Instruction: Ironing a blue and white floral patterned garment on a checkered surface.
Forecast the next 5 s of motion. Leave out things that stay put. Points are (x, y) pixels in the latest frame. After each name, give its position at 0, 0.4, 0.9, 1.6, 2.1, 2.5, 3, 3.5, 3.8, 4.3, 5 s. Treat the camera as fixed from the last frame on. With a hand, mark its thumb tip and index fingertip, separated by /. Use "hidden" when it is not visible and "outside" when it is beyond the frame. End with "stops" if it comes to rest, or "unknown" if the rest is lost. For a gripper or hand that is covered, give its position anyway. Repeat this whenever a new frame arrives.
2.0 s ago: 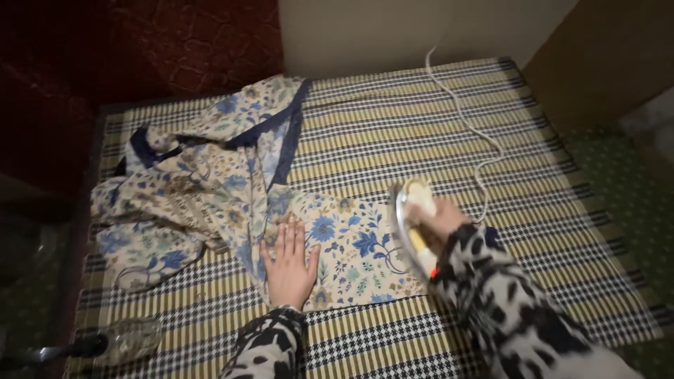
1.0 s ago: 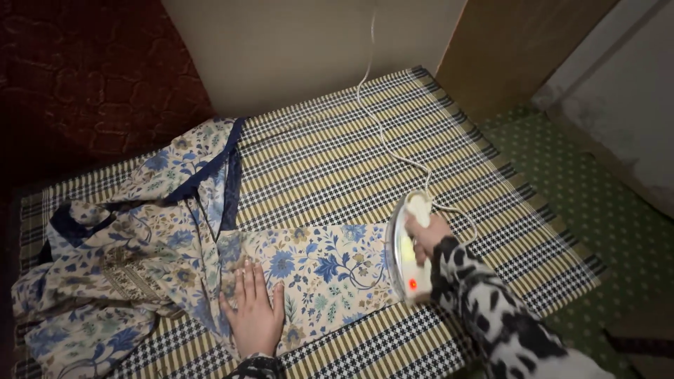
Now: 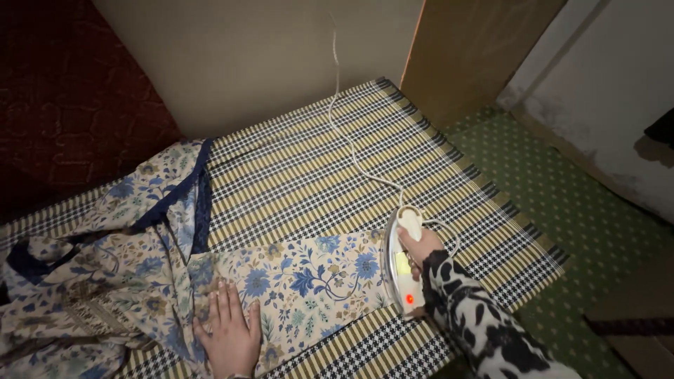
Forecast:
cream corded clothes iron: (406, 261) (412, 286) (423, 288) (474, 281) (473, 228) (483, 242) stops
blue and white floral garment: (163, 282) (163, 282) (163, 282) (185, 277) (172, 281) (177, 291) (94, 334) (24, 359) (71, 293) (58, 269) (74, 294)
left hand: (254, 305)/(229, 285) (254, 304)/(228, 282) (255, 303)/(231, 283) (258, 258)/(244, 242) (232, 302)/(232, 308) (198, 351)/(207, 340) outside/(115, 351) outside outside outside outside
right hand: (400, 230)/(403, 247) (406, 259)/(416, 266) (414, 259)/(417, 269) (461, 259)/(465, 257) (465, 204)/(482, 205) (394, 216)/(399, 203) (171, 329)/(135, 299) (121, 260)/(70, 246) (216, 195)/(206, 183) (230, 185)/(225, 177) (341, 220)/(343, 230)

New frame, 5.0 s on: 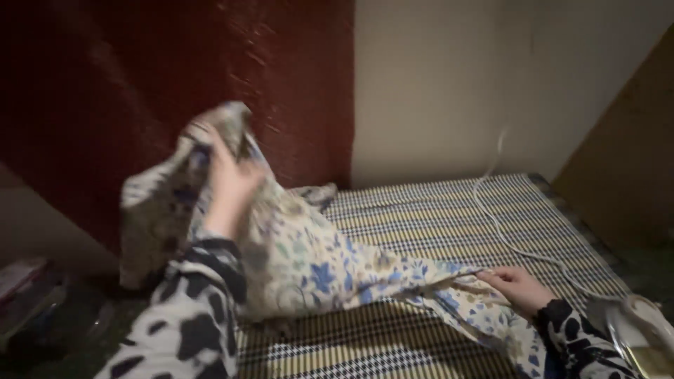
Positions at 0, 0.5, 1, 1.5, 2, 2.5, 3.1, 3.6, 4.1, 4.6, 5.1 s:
blue and white floral garment: (279, 242) (300, 266) (316, 254) (351, 249) (341, 288) (347, 278) (345, 284) (345, 299) (345, 299) (345, 299) (350, 284)
clear spray bottle with black nozzle: outside outside outside outside outside outside outside outside (319, 350) outside outside
left hand: (261, 167)/(209, 126) (371, 330)/(378, 341) (320, 279)/(323, 275) (332, 267)/(316, 260) (321, 317)/(279, 325) (389, 283)/(389, 277) (369, 321)/(363, 308) outside (352, 363)/(323, 344) outside (364, 367)/(357, 357)
right hand: (483, 274)/(480, 285) (546, 367)/(545, 358) (592, 340)/(588, 332) (580, 339)/(574, 326) outside (504, 371)/(504, 326) outside/(541, 362) outside/(424, 376) outside/(414, 377) outside/(470, 331) outside

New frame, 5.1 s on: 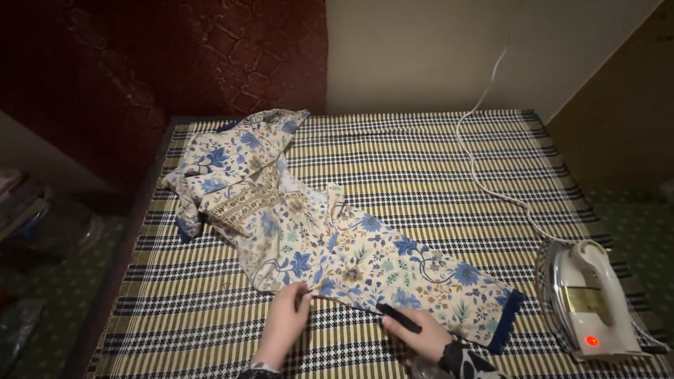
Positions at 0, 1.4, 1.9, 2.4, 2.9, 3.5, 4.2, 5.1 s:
blue and white floral garment: (300, 223) (340, 233) (333, 235) (322, 235) (274, 209) (250, 224) (200, 225) (202, 222)
clear spray bottle with black nozzle: (423, 353) outside outside outside (478, 362) (330, 337) (345, 341) (302, 325)
left hand: (311, 299)/(307, 290) (462, 319)/(463, 309) (457, 294)/(453, 297) (484, 319)/(483, 318) (227, 248)/(250, 234) (196, 288)/(218, 270) (86, 282)/(106, 252) (108, 277)/(60, 255)
right hand: (391, 321)/(393, 325) (533, 374)/outside (533, 353)/(518, 349) (533, 363)/(516, 359) (450, 324)/(441, 320) (282, 305)/(294, 305) (300, 303)/(311, 298) (264, 292)/(277, 293)

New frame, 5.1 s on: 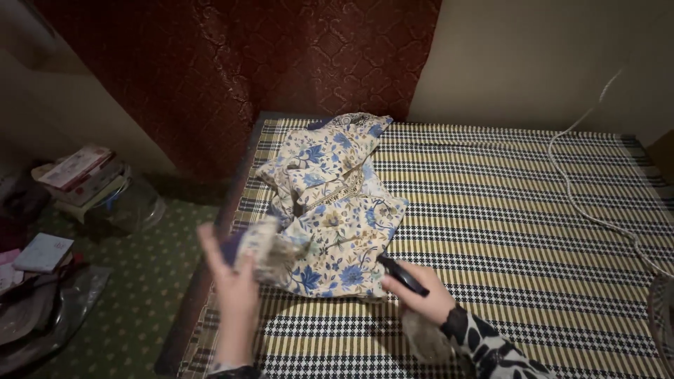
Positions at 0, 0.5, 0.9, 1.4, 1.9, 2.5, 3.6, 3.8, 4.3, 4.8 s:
blue and white floral garment: (326, 211) (328, 191) (332, 196) (357, 211) (379, 231) (387, 230) (397, 229) (400, 224) (402, 229) (394, 225)
clear spray bottle with black nozzle: (421, 321) (376, 299) (378, 319) (266, 283) (270, 297) stops
left hand: (246, 251)/(207, 225) (397, 321)/(392, 274) (397, 338)/(388, 277) (286, 268)/(282, 265) (297, 300)/(269, 320) (389, 283)/(389, 286) (394, 281)/(391, 283) (379, 276)/(377, 296) (459, 251)/(467, 238) (443, 215)/(440, 215)
right hand: (384, 284)/(388, 287) (344, 302)/(344, 222) (379, 262)/(375, 258) (559, 252)/(553, 242) (606, 362)/(622, 356) (628, 358)/(615, 346) (606, 370)/(618, 331) outside/(615, 345) (602, 346)/(595, 329) (612, 339)/(614, 334)

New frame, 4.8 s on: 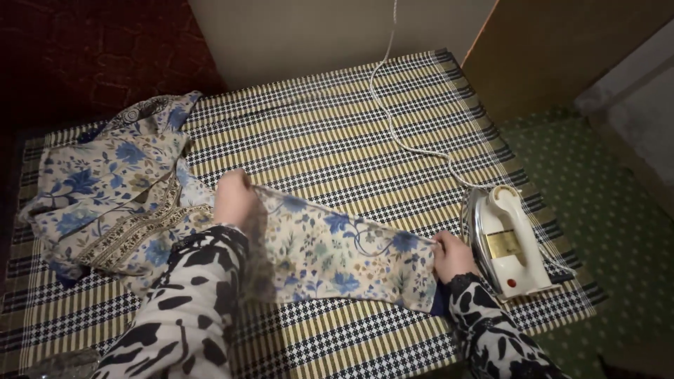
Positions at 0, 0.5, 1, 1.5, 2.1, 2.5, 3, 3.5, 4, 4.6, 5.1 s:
cream corded clothes iron: (505, 242) (505, 242) (505, 242) (505, 242) (505, 242) (489, 223) (494, 244) (504, 271) (410, 268) (337, 234) (300, 204)
blue and white floral garment: (190, 223) (205, 222) (205, 228) (205, 224) (205, 224) (205, 224) (205, 224) (205, 224) (192, 222) (180, 218) (184, 219)
left hand: (252, 189)/(249, 189) (270, 300)/(273, 275) (243, 319)/(254, 302) (328, 269)/(320, 241) (302, 222)/(289, 196) (290, 223)/(289, 205) (305, 226)/(298, 200) (291, 212)/(287, 196) (272, 199)/(272, 189) (267, 194)/(250, 193) (234, 234)/(230, 232)
right hand: (434, 245)/(436, 240) (416, 303)/(421, 295) (439, 303)/(433, 289) (353, 282)/(352, 248) (378, 253)/(390, 222) (494, 221)/(519, 203) (499, 225)/(504, 232) (494, 244)/(504, 266) (395, 268)/(401, 260) (306, 230)/(325, 226) (274, 197)/(300, 200)

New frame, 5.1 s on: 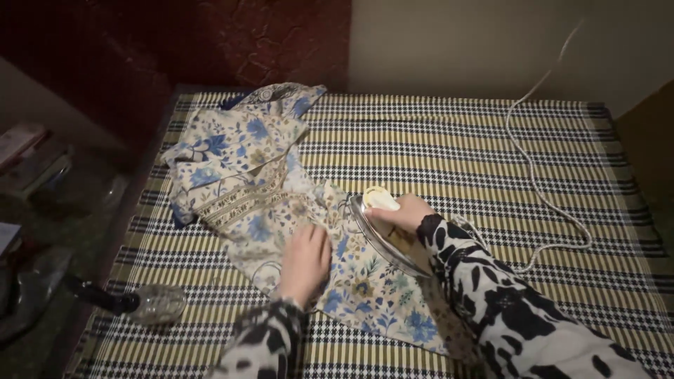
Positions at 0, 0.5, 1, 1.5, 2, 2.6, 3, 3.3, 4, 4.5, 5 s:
cream corded clothes iron: (394, 230) (412, 288) (410, 287) (375, 284) (420, 308) (379, 294) (428, 304) (403, 299) (402, 271) (423, 233) (423, 233)
blue and white floral garment: (290, 211) (295, 221) (291, 220) (290, 223) (291, 222) (295, 224) (289, 225) (289, 223) (292, 224) (287, 225) (296, 223)
left hand: (328, 238)/(323, 235) (303, 306)/(316, 329) (302, 305)/(307, 314) (303, 306)/(309, 314) (300, 307)/(305, 312) (290, 305)/(303, 310) (304, 303)/(303, 307) (300, 302)/(301, 306) (294, 304)/(297, 311) (292, 301)/(292, 306) (303, 302)/(296, 305)
right hand: (371, 215)/(391, 224) (386, 275)/(401, 279) (390, 284)/(409, 280) (348, 291)/(365, 272) (402, 323)/(419, 309) (365, 315)/(383, 293) (415, 329)/(429, 310) (382, 324)/(395, 305) (380, 278)/(397, 264) (510, 294)/(523, 285) (522, 337)/(541, 329)

